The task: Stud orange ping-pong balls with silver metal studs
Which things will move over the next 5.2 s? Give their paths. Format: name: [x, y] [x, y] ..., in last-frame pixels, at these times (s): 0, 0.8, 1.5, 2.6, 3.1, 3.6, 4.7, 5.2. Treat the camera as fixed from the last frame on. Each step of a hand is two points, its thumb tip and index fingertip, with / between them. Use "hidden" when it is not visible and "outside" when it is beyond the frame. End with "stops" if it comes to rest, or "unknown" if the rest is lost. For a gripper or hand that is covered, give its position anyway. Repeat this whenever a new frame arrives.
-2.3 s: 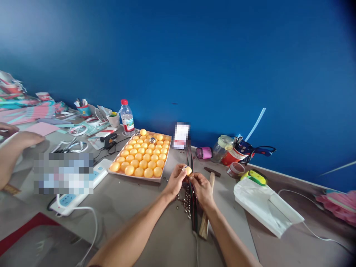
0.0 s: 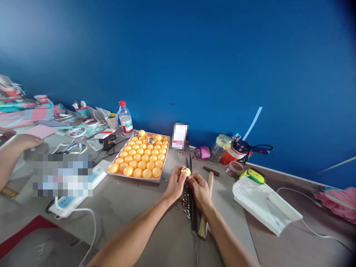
orange ping-pong ball with silver studs: [186, 173] [177, 165] [182, 168] [182, 168] [183, 169] [186, 171] [183, 169] [179, 166]
left hand: [186, 172]/[186, 169] [174, 162]/[176, 164] [181, 166]/[181, 166] [182, 166]/[181, 165] [183, 167]/[183, 166] [187, 171]/[186, 166] [185, 169]/[182, 168] [183, 168]/[178, 161]
right hand: [189, 176]/[189, 180] [184, 186]/[181, 188] [190, 175]/[189, 174] [188, 178]/[187, 176] [190, 176]/[190, 178] [191, 175]/[190, 177] [189, 177]/[189, 176] [188, 185]/[184, 183]

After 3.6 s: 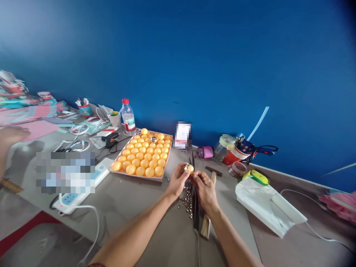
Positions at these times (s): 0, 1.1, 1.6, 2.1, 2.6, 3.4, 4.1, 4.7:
orange ping-pong ball with silver studs: [189, 170] [186, 168] [182, 165] [183, 168] [185, 168] [188, 169] stops
left hand: [190, 170]/[189, 165] [188, 168]/[185, 167] [186, 167]/[181, 160] [188, 169]/[182, 164] [188, 171]/[185, 162] [187, 168]/[186, 164] [189, 170]/[190, 168] [188, 169]/[188, 166]
right hand: [194, 175]/[193, 176] [192, 177]/[191, 175] [190, 184]/[187, 182] [188, 185]/[186, 180] [194, 180]/[191, 180] [193, 174]/[194, 176] stops

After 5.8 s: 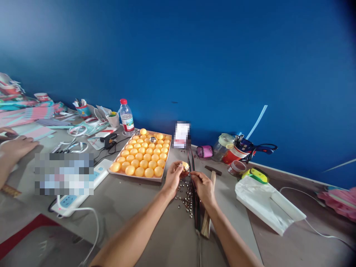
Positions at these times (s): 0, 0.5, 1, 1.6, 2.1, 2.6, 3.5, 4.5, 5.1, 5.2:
orange ping-pong ball with silver studs: [185, 167] [188, 169] [189, 171] [189, 170] [189, 171] [190, 173] [183, 167] stops
left hand: [183, 165]/[183, 163] [187, 168]/[186, 165] [189, 169]/[188, 167] [189, 169]/[188, 167] [190, 171]/[189, 168] [191, 174]/[190, 169] [182, 165]/[181, 160] [180, 163]/[181, 160] [180, 167]/[182, 162] [180, 167]/[182, 162]
right hand: [193, 175]/[190, 173] [191, 175]/[190, 175] [194, 175]/[193, 174] [193, 175]/[192, 176] [193, 174]/[192, 176] [193, 175]/[194, 178] [186, 185]/[185, 179] [191, 177]/[189, 179] stops

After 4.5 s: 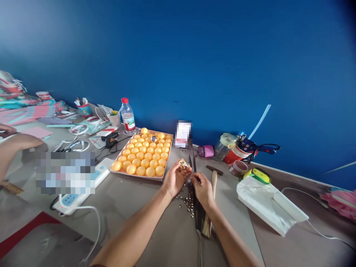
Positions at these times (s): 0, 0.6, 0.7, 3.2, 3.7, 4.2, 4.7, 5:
orange ping-pong ball with silver studs: [183, 165] [182, 165] [182, 165] [189, 173] [188, 170] [190, 171] stops
left hand: [181, 163]/[183, 160] [181, 166]/[183, 161] [181, 166]/[183, 162] [183, 165]/[192, 164] [189, 171]/[190, 162] [192, 173]/[190, 164] [192, 175]/[193, 166] [191, 176]/[193, 167]
right hand: [192, 177]/[190, 178] [192, 176]/[190, 178] [192, 176]/[190, 178] [201, 172]/[199, 172] [200, 171]/[200, 173] [195, 173]/[196, 173] stops

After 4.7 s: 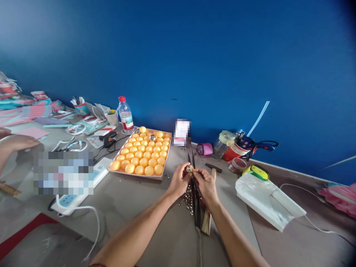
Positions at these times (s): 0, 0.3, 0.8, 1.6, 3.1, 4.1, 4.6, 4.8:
left hand: [191, 173]/[192, 164] [190, 174]/[192, 165] [192, 174]/[192, 165] [186, 165]/[184, 161] [190, 169]/[188, 163] [189, 175]/[192, 166] [189, 176]/[193, 168] [190, 178]/[195, 169]
right hand: [194, 172]/[194, 172] [193, 172]/[193, 173] [196, 171]/[197, 174] [190, 178]/[188, 182] [196, 171]/[197, 171] [193, 173]/[193, 173] [192, 172]/[195, 175] [192, 173]/[194, 176]

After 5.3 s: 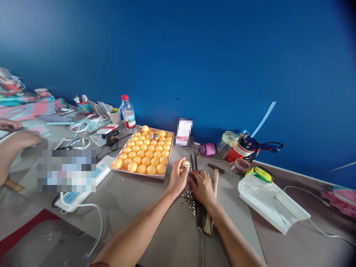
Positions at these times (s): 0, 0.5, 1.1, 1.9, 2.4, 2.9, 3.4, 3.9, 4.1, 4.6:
orange ping-pong ball with silver studs: [186, 165] [189, 167] [187, 166] [187, 166] [187, 167] [188, 166] [192, 170] stops
left hand: [187, 167]/[186, 159] [192, 169]/[190, 162] [191, 169]/[188, 161] [190, 168]/[187, 160] [191, 168]/[188, 161] [190, 168]/[187, 161] [196, 174]/[195, 165] [196, 175]/[196, 166] [197, 175]/[196, 166] [193, 176]/[196, 166]
right hand: [193, 179]/[190, 173] [194, 178]/[192, 180] [193, 179]/[191, 182] [184, 185]/[183, 180] [186, 185]/[184, 181] [196, 176]/[191, 173] [198, 171]/[199, 169] stops

